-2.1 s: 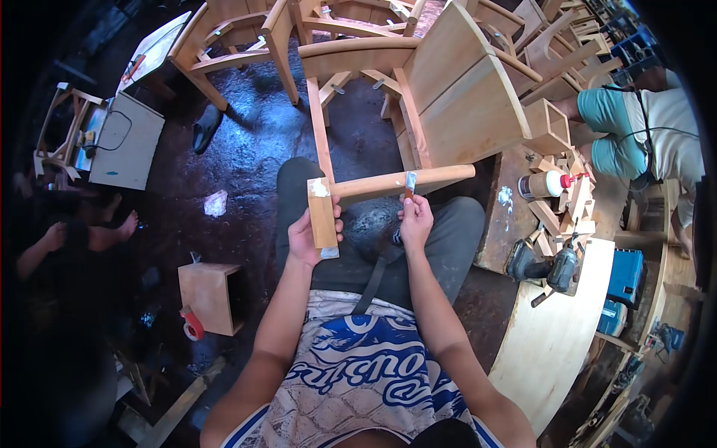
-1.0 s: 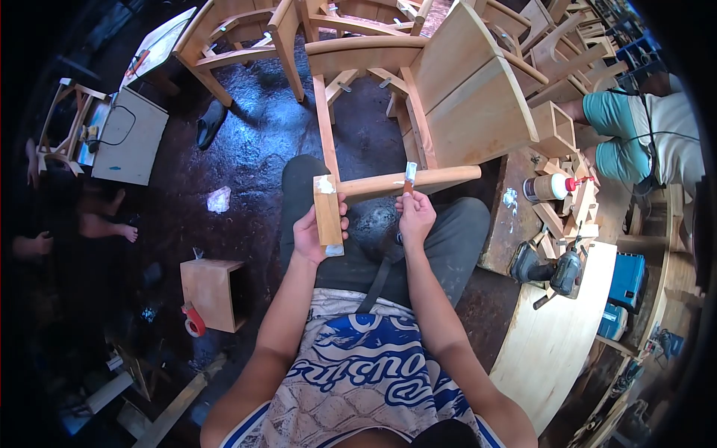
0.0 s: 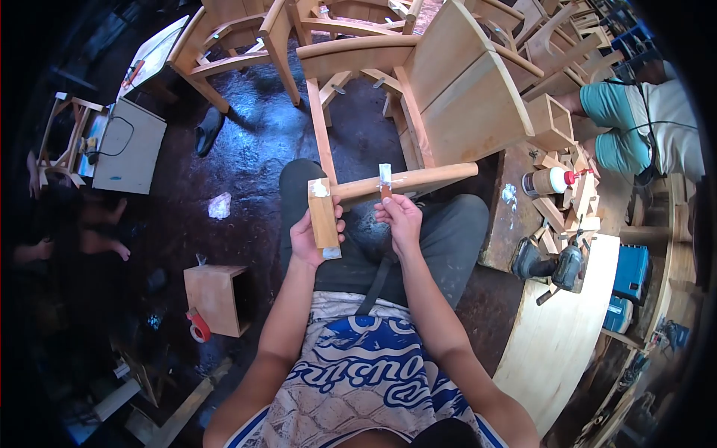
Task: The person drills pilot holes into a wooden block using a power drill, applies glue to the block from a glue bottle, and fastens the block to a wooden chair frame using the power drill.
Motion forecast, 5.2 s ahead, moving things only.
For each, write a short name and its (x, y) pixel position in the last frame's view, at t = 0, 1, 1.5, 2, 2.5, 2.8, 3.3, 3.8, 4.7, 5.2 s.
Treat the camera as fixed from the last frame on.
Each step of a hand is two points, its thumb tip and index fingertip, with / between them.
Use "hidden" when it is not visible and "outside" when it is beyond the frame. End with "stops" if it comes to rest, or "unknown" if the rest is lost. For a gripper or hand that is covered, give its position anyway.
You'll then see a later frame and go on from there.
small wooden corner block: (323, 216) (329, 213) (322, 205) (320, 109) (356, 113) (365, 140) (347, 101) (291, 172) (223, 101) (235, 92)
wooden chair frame: (417, 116) (417, 116) (417, 116) (417, 116) (417, 116) (417, 116) (408, 112) (408, 110) (378, 112) (398, 126)
small flat glue spreader: (385, 181) (508, 234) stops
left hand: (308, 208)/(338, 198) (315, 205)/(341, 193) (304, 200)/(330, 185) (304, 102)/(323, 96) (356, 108)/(363, 110) (369, 136)/(372, 132) (348, 99)/(353, 92) (290, 178)/(286, 170) (218, 100)/(214, 100) (224, 94)/(227, 93)
right hand: (388, 199)/(385, 198) (488, 254)/(491, 250) (458, 235)/(458, 232) (459, 205)/(460, 203) (462, 199)/(463, 198) (469, 197)/(469, 195) (498, 94)/(509, 77) (499, 97)/(504, 87) (420, 100)/(447, 57) (453, 120)/(474, 81)

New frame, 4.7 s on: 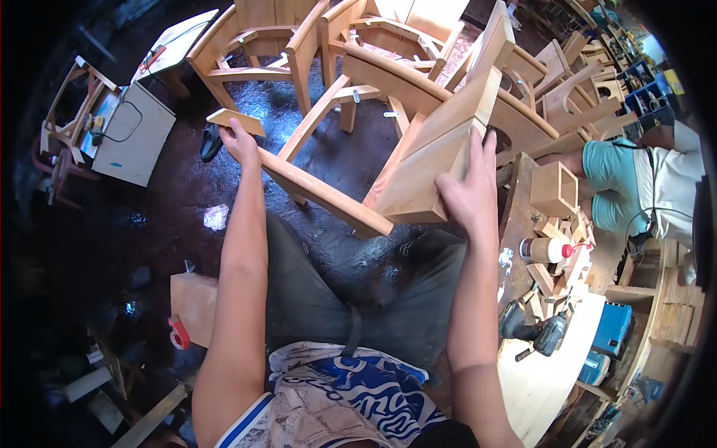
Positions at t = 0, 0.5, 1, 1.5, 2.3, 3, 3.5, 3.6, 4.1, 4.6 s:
small wooden corner block: (236, 121) (250, 114) (291, 85) (317, 96) (331, 95) (347, 111) (326, 110) (322, 119) (356, 134) (398, 159)
wooden chair frame: (392, 162) (409, 181) (431, 196) (431, 204) (425, 214) (423, 205) (411, 205) (410, 207) (410, 218) (410, 218)
left hand: (231, 120)/(228, 118) (239, 114)/(242, 113) (278, 84)/(281, 83) (298, 91)/(314, 88) (314, 82)/(337, 78) (340, 96)/(351, 101) (317, 93)/(333, 99) (312, 100)/(328, 106) (356, 147)/(355, 119) (394, 176)/(392, 139)
right hand: (443, 174)/(478, 131) (470, 199)/(498, 158) (505, 243)/(540, 223) (505, 259)/(519, 237) (484, 298)/(500, 277) (488, 292)/(502, 270) (477, 295)/(496, 269) (474, 298)/(494, 271) (510, 253)/(525, 228) (445, 176)/(436, 162)

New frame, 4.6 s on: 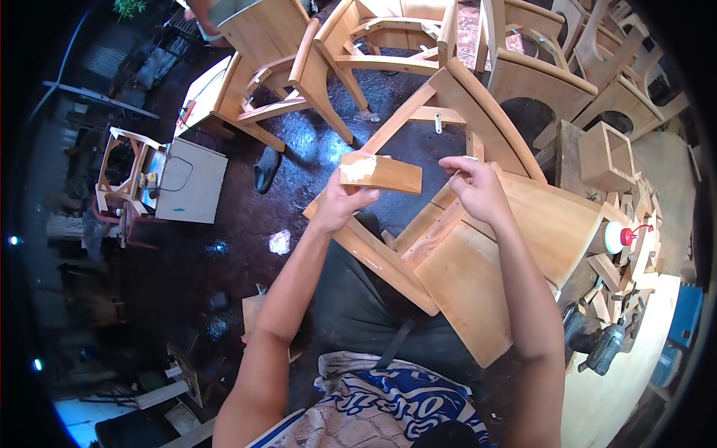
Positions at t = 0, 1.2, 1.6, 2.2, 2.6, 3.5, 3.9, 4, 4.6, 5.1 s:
small wooden corner block: (382, 174) (440, 166) (460, 210) (419, 227) (416, 234) (416, 236) (416, 238) (416, 238) (412, 240) (409, 241)
left hand: (379, 194)/(372, 154) (422, 157)/(410, 150) (431, 212)/(447, 189) (408, 237)/(408, 222) (405, 244)/(407, 232) (407, 245)/(406, 235) (410, 246)/(409, 238) (410, 245)/(409, 236) (403, 245)/(403, 236) (400, 246)/(399, 236)
right hand: (451, 176)/(440, 162) (447, 171)/(449, 166) (454, 196)/(452, 202) (510, 151)/(507, 141) (507, 160)/(505, 147) unknown

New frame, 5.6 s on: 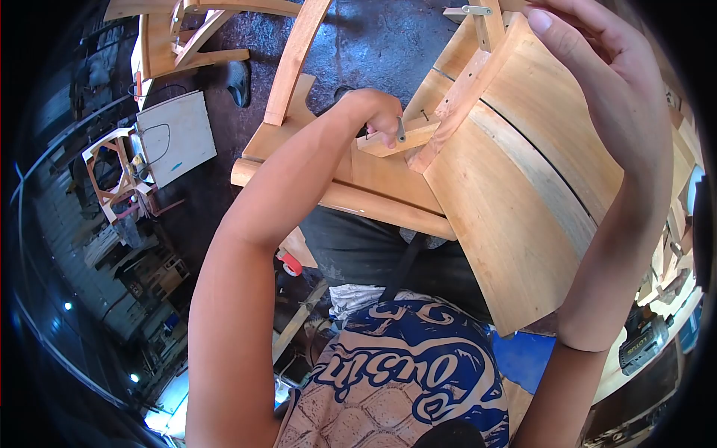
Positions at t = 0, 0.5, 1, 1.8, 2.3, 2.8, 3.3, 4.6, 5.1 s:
small wooden corner block: (401, 138) (401, 139) (403, 138) (415, 137) (416, 138) (416, 138) (416, 138) (421, 137) (426, 135)
cordless power drill: (642, 345) (642, 345) (642, 345) (642, 345) (642, 345) (632, 334) hidden (368, 49) (359, 52)
left hand: (387, 148)/(388, 130) (387, 149)/(393, 122) (388, 148)/(387, 130) (415, 140)/(396, 118) (423, 140)/(401, 114) (428, 145)/(409, 123) (410, 146)/(402, 130) (398, 139)/(397, 126) (404, 136)/(401, 120)

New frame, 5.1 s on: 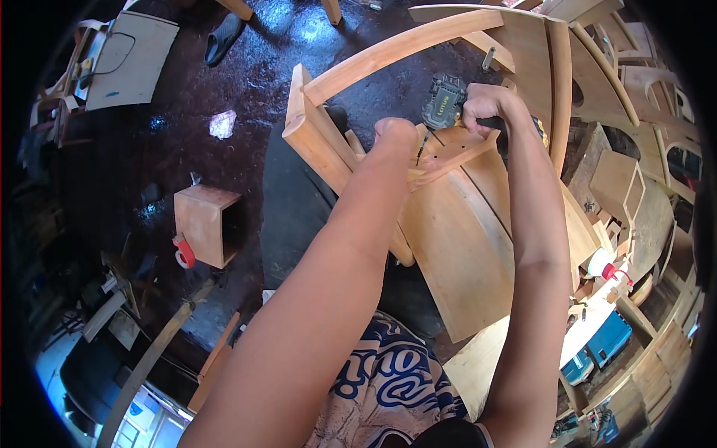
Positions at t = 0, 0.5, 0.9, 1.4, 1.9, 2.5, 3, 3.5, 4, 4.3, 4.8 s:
cordless power drill: (457, 105) (447, 101) (443, 99) (448, 100) (444, 101) (446, 102) (462, 108) (461, 105) (451, 101) stops
left hand: (397, 168)/(395, 153) (397, 159)/(396, 150) (390, 164)/(391, 152) (392, 169)/(391, 156) (394, 166)/(393, 154) (391, 168)/(391, 155) (383, 166)/(393, 156) (383, 167)/(392, 158) (391, 166)/(393, 154) stops
right hand: (474, 128)/(473, 124) (452, 121)/(450, 114) (451, 117)/(448, 116) (458, 117)/(450, 116) (458, 117)/(456, 116) (458, 118)/(455, 118) (460, 121)/(460, 119) (460, 121)/(459, 119) (462, 120)/(461, 119) (462, 120)/(460, 119) (462, 124)/(456, 123)

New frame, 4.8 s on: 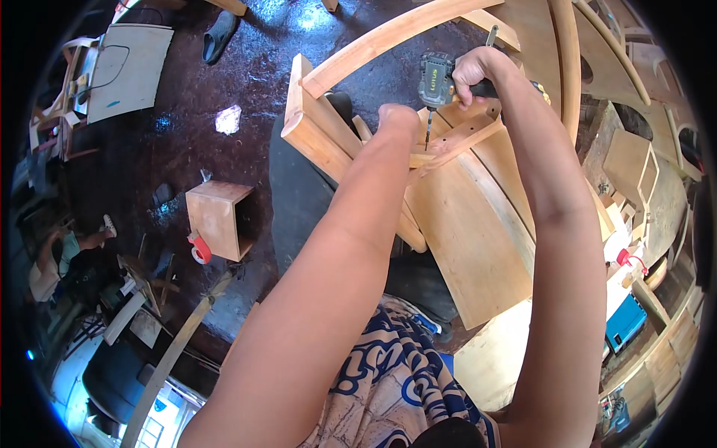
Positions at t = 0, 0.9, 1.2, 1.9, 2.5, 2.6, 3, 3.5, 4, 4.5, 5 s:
cordless power drill: (451, 83) (475, 78) (510, 103) (464, 94) (462, 94) (460, 92) (436, 81) stops
left hand: (399, 154)/(400, 141) (398, 148)/(399, 135) (393, 152)/(395, 138) (398, 152)/(396, 137) (397, 152)/(398, 135) (398, 152)/(398, 135) (399, 146)/(397, 135) (397, 56)/(395, 60) (417, 53)/(419, 53) stops
right hand: (468, 105)/(462, 105) (483, 103)/(474, 101) (514, 130)/(509, 122) (475, 115)/(473, 110) (472, 117)/(470, 111) (471, 114)/(469, 110) (456, 98)/(451, 101) (456, 100)/(452, 103) (446, 96)/(447, 96) (449, 93)/(446, 93) (453, 97)/(450, 97)

